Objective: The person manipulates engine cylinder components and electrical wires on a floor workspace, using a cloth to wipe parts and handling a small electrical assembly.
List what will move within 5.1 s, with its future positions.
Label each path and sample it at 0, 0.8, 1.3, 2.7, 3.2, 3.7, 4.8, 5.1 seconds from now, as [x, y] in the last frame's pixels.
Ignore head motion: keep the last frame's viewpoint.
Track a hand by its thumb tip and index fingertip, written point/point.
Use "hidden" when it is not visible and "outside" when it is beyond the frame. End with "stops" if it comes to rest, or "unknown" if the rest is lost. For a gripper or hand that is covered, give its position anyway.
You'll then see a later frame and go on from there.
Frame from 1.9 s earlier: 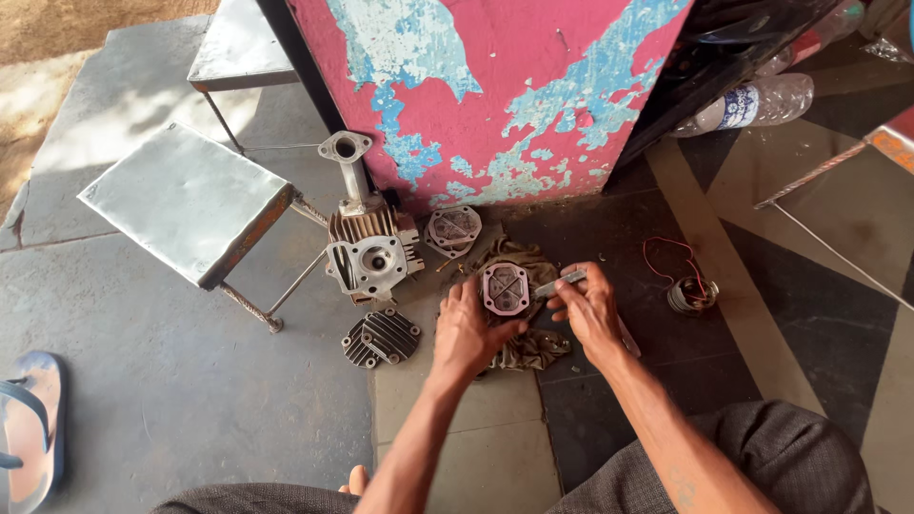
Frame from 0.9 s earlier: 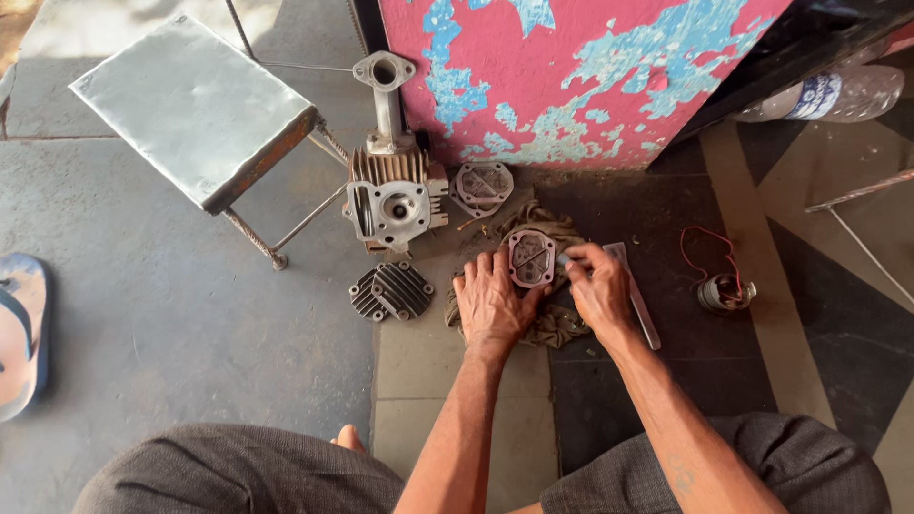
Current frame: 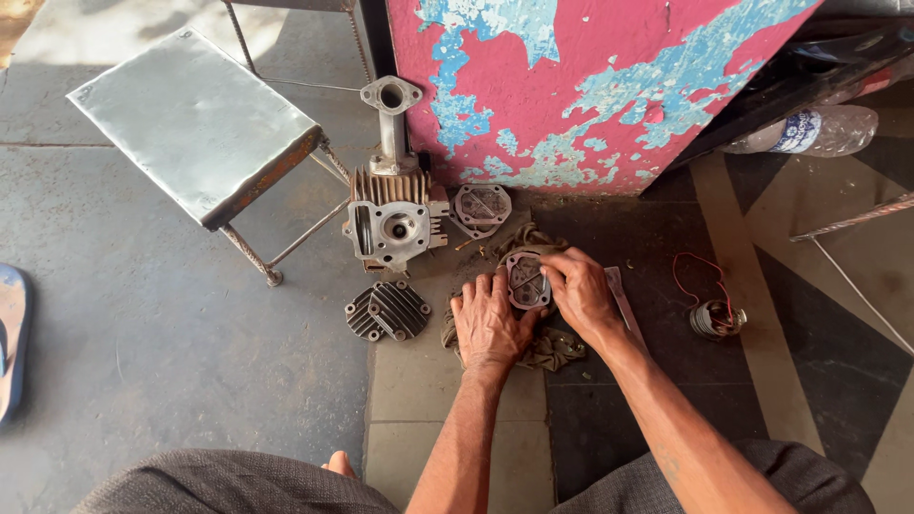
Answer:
finned metal engine cover: [527, 280] [525, 279] [524, 279] [524, 278] [524, 278] [523, 278] [526, 259] [523, 276]
small flat scraper blade: [540, 258] [539, 258] [532, 253] [530, 251] [533, 251] [531, 254] [602, 316] [597, 312]
left hand: [540, 314]/[502, 266] [536, 314]/[499, 267] [534, 314]/[497, 267] [531, 314]/[499, 268] [531, 314]/[499, 268] [531, 314]/[497, 266] [529, 270]/[510, 271] [549, 302]/[501, 259]
right hand: [545, 267]/[544, 258] [545, 260]/[548, 255] [533, 256]/[538, 248] [532, 255]/[534, 245] [532, 256]/[535, 247] [533, 258]/[535, 249] [603, 324]/[604, 316] [594, 319]/[594, 312]

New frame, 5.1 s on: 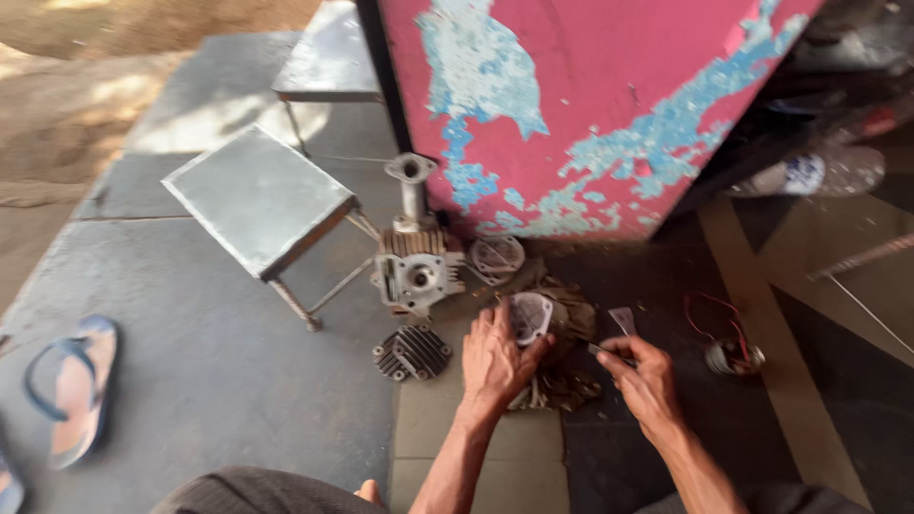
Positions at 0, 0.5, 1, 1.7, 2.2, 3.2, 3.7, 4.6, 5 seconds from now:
finned metal engine cover: [530, 317] [530, 329] [530, 330] [530, 330] [530, 330] [601, 271] stops
finned metal engine cover: [423, 350] [423, 350] [433, 346] [460, 326] [478, 327] [472, 331] [467, 324] [607, 279] [622, 278]
small flat scraper blade: [603, 351] [592, 358] [584, 359] [581, 360] hidden hidden hidden hidden hidden
dirty olive cloth rag: [557, 350] [557, 350] [557, 350] [557, 350] [557, 350] [557, 350] [522, 356] [527, 344] [527, 344]
left hand: [549, 340]/[506, 301] [541, 360]/[511, 307] [471, 366]/[417, 315] [421, 299]/[486, 291] [437, 296]/[499, 298] [437, 309]/[480, 314] [429, 308]/[474, 306] [507, 316]/[502, 322] [522, 409]/[504, 386]
right hand: [599, 357]/[600, 351] [596, 352]/[592, 347] [591, 358]/[586, 351] [587, 357]/[583, 354] [571, 373]/[575, 360] [588, 292]/[624, 252] [535, 339]/[559, 316] [614, 312]/[617, 257] [635, 309]/[630, 255]

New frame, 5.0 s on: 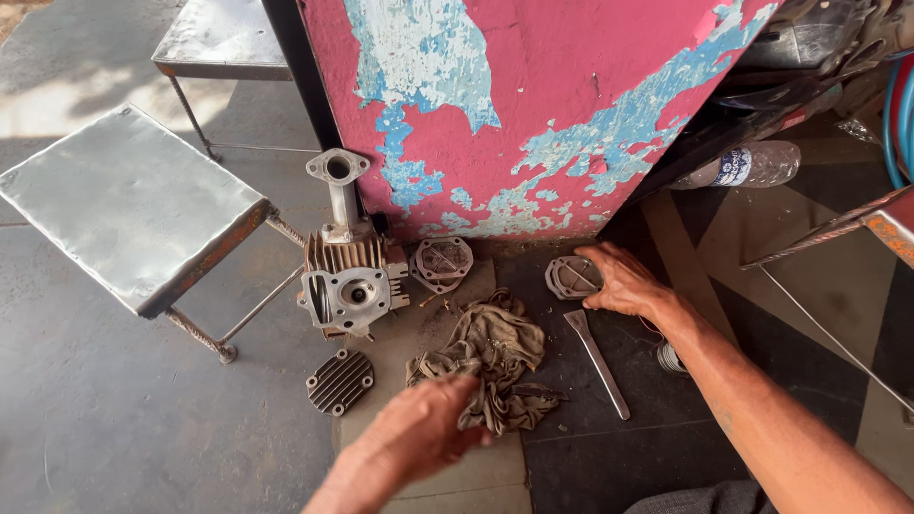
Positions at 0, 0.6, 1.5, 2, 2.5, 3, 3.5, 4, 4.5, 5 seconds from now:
finned metal engine cover: [576, 276] [548, 265] [544, 255] stops
finned metal engine cover: [444, 257] [444, 257] [474, 267] [574, 257] [565, 257] [529, 266] [534, 263] [534, 263] [534, 263] hidden
finned metal engine cover: [340, 381] [340, 381] [340, 381] [340, 381] [340, 381] [340, 381] [340, 381] [335, 384] [441, 298] [553, 268]
left hand: [487, 438]/[464, 410] [494, 464]/[480, 424] [485, 432]/[491, 392] [480, 404]/[479, 351] [482, 403]/[482, 353] [480, 404]/[479, 354] [484, 404]/[482, 360] [486, 411]/[486, 366] stops
right hand: [587, 306]/[580, 249] [571, 297]/[570, 234] [480, 297]/[497, 249] [580, 284]/[580, 232] [569, 286]/[566, 232] [531, 301]/[527, 242] [456, 304]/[465, 255] [373, 388]/[331, 350] [451, 327]/[464, 276] [567, 242]/[566, 276]

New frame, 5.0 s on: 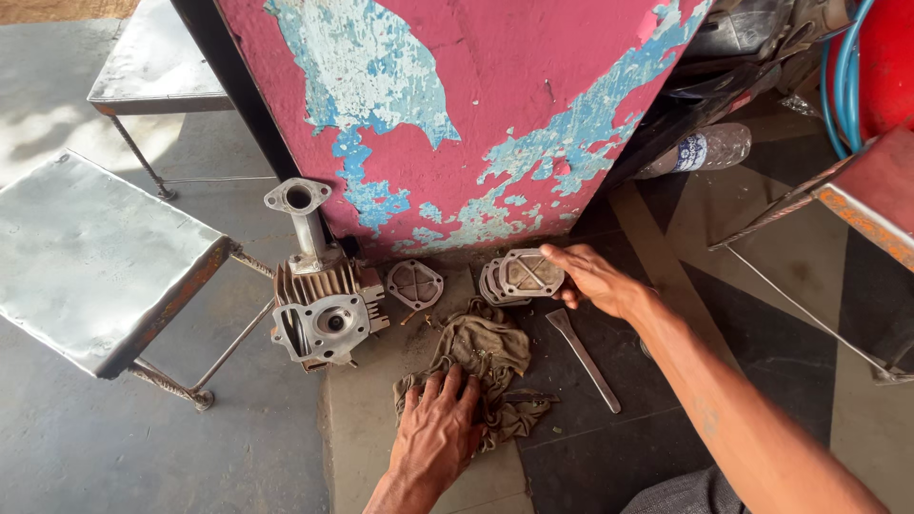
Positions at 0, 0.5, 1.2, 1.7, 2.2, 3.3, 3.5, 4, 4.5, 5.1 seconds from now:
finned metal engine cover: [531, 273] [517, 277] [515, 275] [503, 274] [496, 265] [498, 265] [501, 263] [491, 266] stops
finned metal engine cover: [414, 284] [414, 284] [414, 284] [414, 284] [414, 284] [414, 284] [414, 284] [409, 287] [455, 292] [462, 301]
right hand: [543, 246]/[545, 279] [524, 264]/[538, 252] [521, 305]/[523, 247] [517, 316]/[508, 245] [507, 303]/[509, 235] [517, 295]/[507, 236] [518, 295]/[509, 232] [410, 318]/[436, 260] [460, 327]/[507, 261] [466, 341]/[528, 267]

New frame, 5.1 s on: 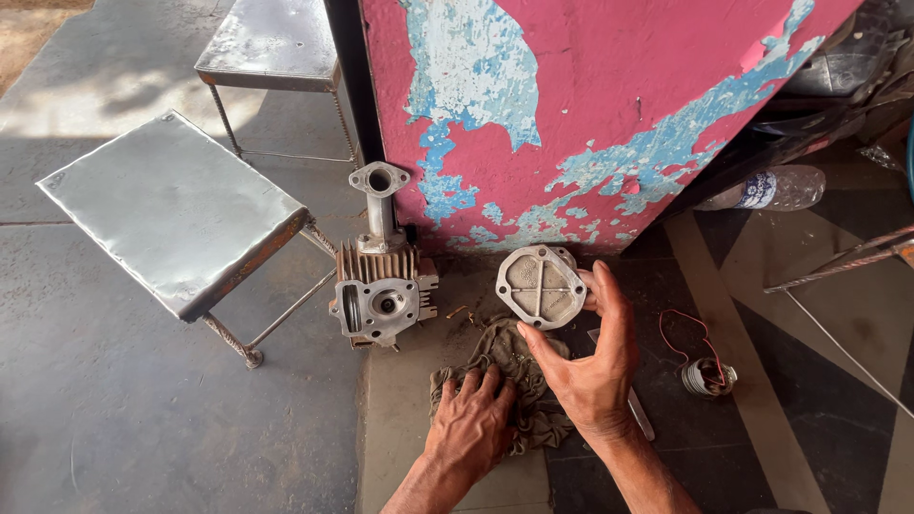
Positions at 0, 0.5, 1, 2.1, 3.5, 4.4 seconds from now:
finned metal engine cover: [541, 287] [542, 286] [543, 285] [564, 285] [543, 259] [542, 260]
left hand: [506, 427]/[508, 381] [507, 428]/[510, 382] [506, 427]/[509, 382] [504, 429]/[505, 380] [505, 427]/[505, 377] [485, 410]/[465, 359]
right hand: [525, 331]/[601, 266] [526, 330]/[601, 265] [530, 325]/[602, 263] [623, 289]/[547, 291] [554, 292]/[561, 233] [539, 379]/[564, 342]

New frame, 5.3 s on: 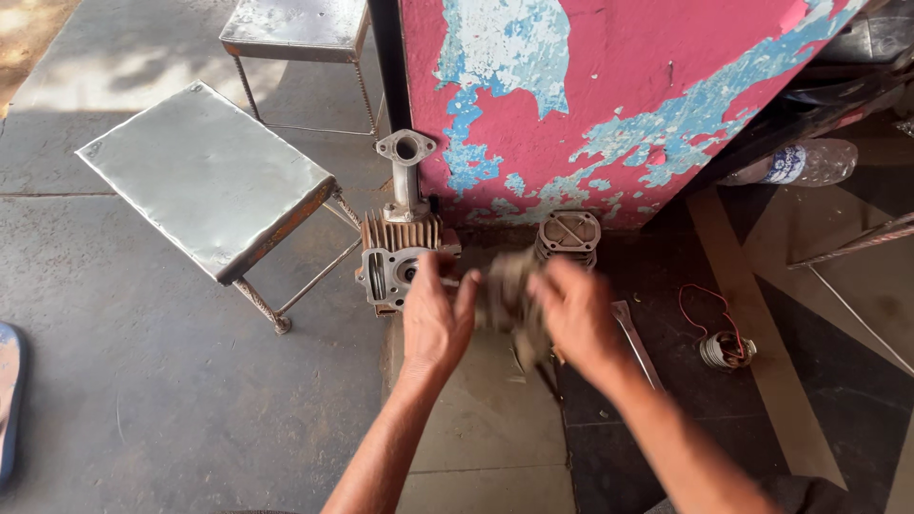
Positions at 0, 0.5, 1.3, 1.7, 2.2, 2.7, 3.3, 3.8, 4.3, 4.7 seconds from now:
small flat scraper blade: hidden [541, 370] [523, 363] [515, 360] hidden hidden hidden hidden hidden [526, 327]
dirty olive cloth rag: [511, 303] [564, 151] [601, 403] [547, 310] [535, 409] [523, 399] [499, 393] [545, 313] [539, 377] [539, 377]
left hand: [471, 276]/[448, 263] [475, 274]/[461, 263] [519, 371]/[522, 367] [489, 356]/[489, 349] [498, 359]/[502, 354] [490, 334]/[497, 320] [464, 292]/[471, 279] [470, 295]/[474, 283] [496, 318]/[495, 303] [520, 348]/[512, 310]
right hand: [533, 281]/[547, 289] [632, 96]/[618, 123] [640, 382]/[642, 374] [547, 342]/[555, 305] [543, 453]/[538, 402] [528, 448]/[522, 410] [528, 446]/[522, 393] [553, 349]/[560, 301] [581, 350]/[581, 316] [550, 380]/[566, 344]

